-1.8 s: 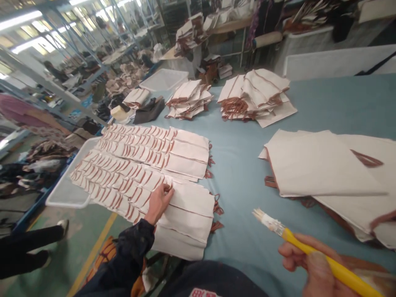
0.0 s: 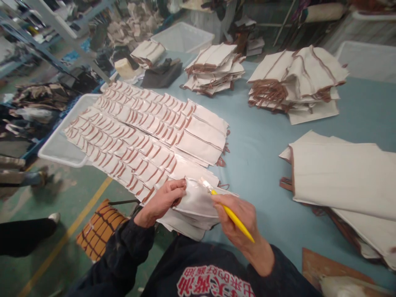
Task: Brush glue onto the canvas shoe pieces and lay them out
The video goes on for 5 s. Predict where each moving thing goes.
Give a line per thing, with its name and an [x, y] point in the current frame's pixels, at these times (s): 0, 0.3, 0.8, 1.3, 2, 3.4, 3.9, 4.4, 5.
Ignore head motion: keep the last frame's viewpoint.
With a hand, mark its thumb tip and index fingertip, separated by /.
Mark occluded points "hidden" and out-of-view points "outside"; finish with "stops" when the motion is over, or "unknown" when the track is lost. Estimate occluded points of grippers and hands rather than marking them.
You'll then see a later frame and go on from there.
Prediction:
yellow-handled glue brush: [227, 210] [222, 212] [230, 245] [242, 215] [242, 207] hidden hidden hidden hidden
cream canvas shoe piece with brown lining: [193, 208] [196, 206] [197, 212] [198, 210] [196, 210] [204, 209] stops
cream canvas shoe piece with brown lining: [343, 177] [343, 177] [343, 177] [343, 177] [343, 177] hidden hidden [283, 216] [269, 214]
left hand: [187, 193]/[183, 194] [189, 196]/[185, 199] [189, 211]/[188, 223] [194, 226]/[200, 236] [191, 225]/[197, 236] unknown
right hand: [219, 205]/[211, 202] [215, 206]/[206, 204] [219, 236]/[209, 233] [231, 207]/[226, 226] [236, 194]/[229, 209] unknown

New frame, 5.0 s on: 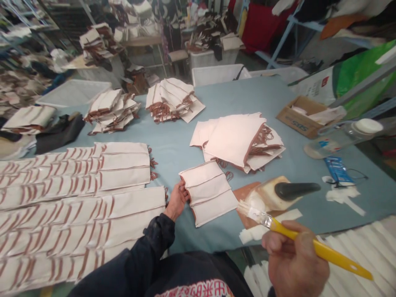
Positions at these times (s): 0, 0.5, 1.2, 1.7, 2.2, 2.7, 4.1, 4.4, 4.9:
yellow-handled glue brush: [297, 237] [286, 240] [256, 256] outside [267, 269] outside [262, 271] [247, 242] [243, 264]
cream canvas shoe piece with brown lining: [208, 192] [201, 203] [164, 260] [161, 263] [176, 246] [174, 249] outside hidden hidden
right hand: [297, 226]/[284, 225] [290, 231]/[275, 229] [257, 247]/[240, 239] outside [255, 258]/[241, 257] outside [256, 260]/[237, 261] [244, 234]/[227, 235] [232, 249]/[219, 242]

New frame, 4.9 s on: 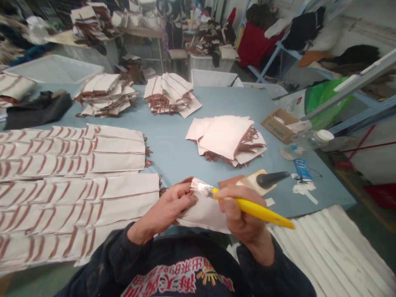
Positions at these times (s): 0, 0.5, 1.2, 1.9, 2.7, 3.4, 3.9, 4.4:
yellow-handled glue brush: [238, 203] [238, 188] [229, 168] [217, 234] [238, 198] [237, 187] [225, 194] [220, 193]
cream canvas shoe piece with brown lining: [204, 210] [203, 204] [205, 193] [197, 193] [193, 194] [198, 200] [196, 210] [196, 213]
left hand: [203, 198]/[197, 202] [200, 194]/[193, 197] [193, 205]/[180, 209] [192, 210]/[182, 219] [188, 206]/[178, 216] [196, 203]/[186, 213] [195, 201]/[187, 210] [192, 201]/[181, 207]
right hand: [232, 193]/[220, 195] [226, 184]/[218, 182] [226, 163]/[220, 164] [210, 226]/[201, 227] [237, 185]/[226, 198] [236, 178]/[224, 190] [220, 189]/[211, 191] [217, 192]/[209, 194]

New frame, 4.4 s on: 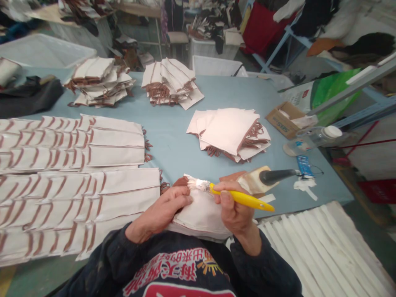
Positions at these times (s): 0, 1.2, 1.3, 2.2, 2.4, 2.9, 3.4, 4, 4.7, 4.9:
yellow-handled glue brush: [229, 194] [232, 190] [250, 211] [231, 183] [247, 181] [252, 186] [283, 204] [253, 192] [264, 201] [259, 197]
cream canvas shoe piece with brown lining: [201, 213] [198, 212] [200, 211] [194, 219] [203, 206] [202, 216] [205, 200] [199, 197] stops
left hand: [197, 201]/[185, 206] [195, 197]/[186, 201] [195, 194]/[187, 199] [196, 200]/[195, 209] [190, 206]/[192, 214] [197, 215]/[191, 227] [200, 204]/[200, 207] [196, 202]/[190, 213] [196, 198]/[192, 206] [196, 198]/[192, 205]
right hand: [225, 194]/[215, 194] [227, 189]/[219, 183] [237, 203]/[227, 197] [226, 179]/[217, 176] [239, 175]/[228, 173] [251, 182]/[240, 182] [291, 201]/[273, 203] [243, 187]/[245, 189] [264, 196]/[252, 197] [257, 196]/[249, 192]

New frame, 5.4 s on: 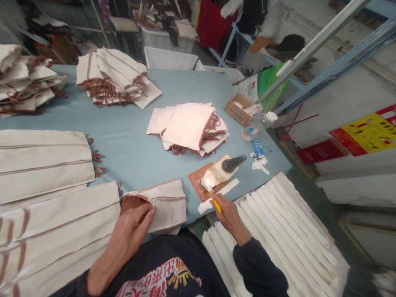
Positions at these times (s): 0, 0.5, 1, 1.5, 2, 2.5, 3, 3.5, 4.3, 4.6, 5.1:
yellow-handled glue brush: [213, 198] [226, 200] [200, 218] [193, 227] [209, 233] [199, 236] [199, 224] [196, 208] [197, 216] [197, 209] [185, 179]
cream canvas shoe piece with brown lining: [158, 208] [157, 211] [160, 227] [155, 251] [152, 233] [148, 229] [148, 222] [151, 226] [158, 246] [157, 248] [154, 226]
left hand: [155, 211]/[155, 216] [155, 211]/[150, 224] [149, 223]/[146, 240] [141, 241]/[148, 248] [143, 251]/[145, 269] [142, 256]/[146, 271] [142, 251]/[148, 266] [139, 236]/[144, 248] [147, 242]/[157, 235] [142, 247]/[153, 235] [139, 257]/[143, 256]
right hand: [212, 201]/[208, 197] [231, 196]/[225, 195] [202, 212]/[192, 218] [190, 223]/[175, 226] [208, 227]/[193, 231] [196, 229]/[185, 242] [200, 214]/[190, 225] [201, 201]/[191, 209] [202, 213]/[189, 215] [190, 208]/[181, 200] [181, 176]/[174, 174]

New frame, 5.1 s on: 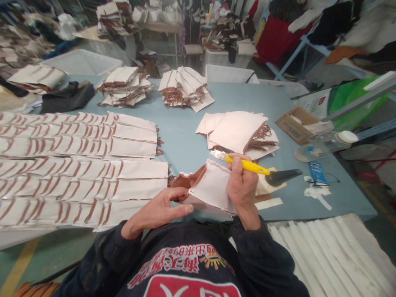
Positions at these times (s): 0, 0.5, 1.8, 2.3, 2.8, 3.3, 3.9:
yellow-handled glue brush: [239, 163] [250, 188] [260, 181] [254, 183] [253, 185] [240, 199] [244, 196]
cream canvas shoe piece with brown lining: [207, 190] [199, 200] [208, 189] [198, 184] [197, 177] [198, 179] [199, 183]
left hand: [195, 205]/[193, 209] [191, 206]/[188, 219] [193, 189]/[197, 193] [190, 196]/[195, 207] [188, 199]/[195, 207] [188, 203]/[193, 213] [191, 201]/[193, 214]
right hand: [238, 158]/[229, 157] [251, 179]/[237, 186] [266, 171]/[251, 180] [258, 172]/[246, 182] [250, 173]/[238, 186] [234, 186]/[224, 202] [244, 185]/[230, 196]

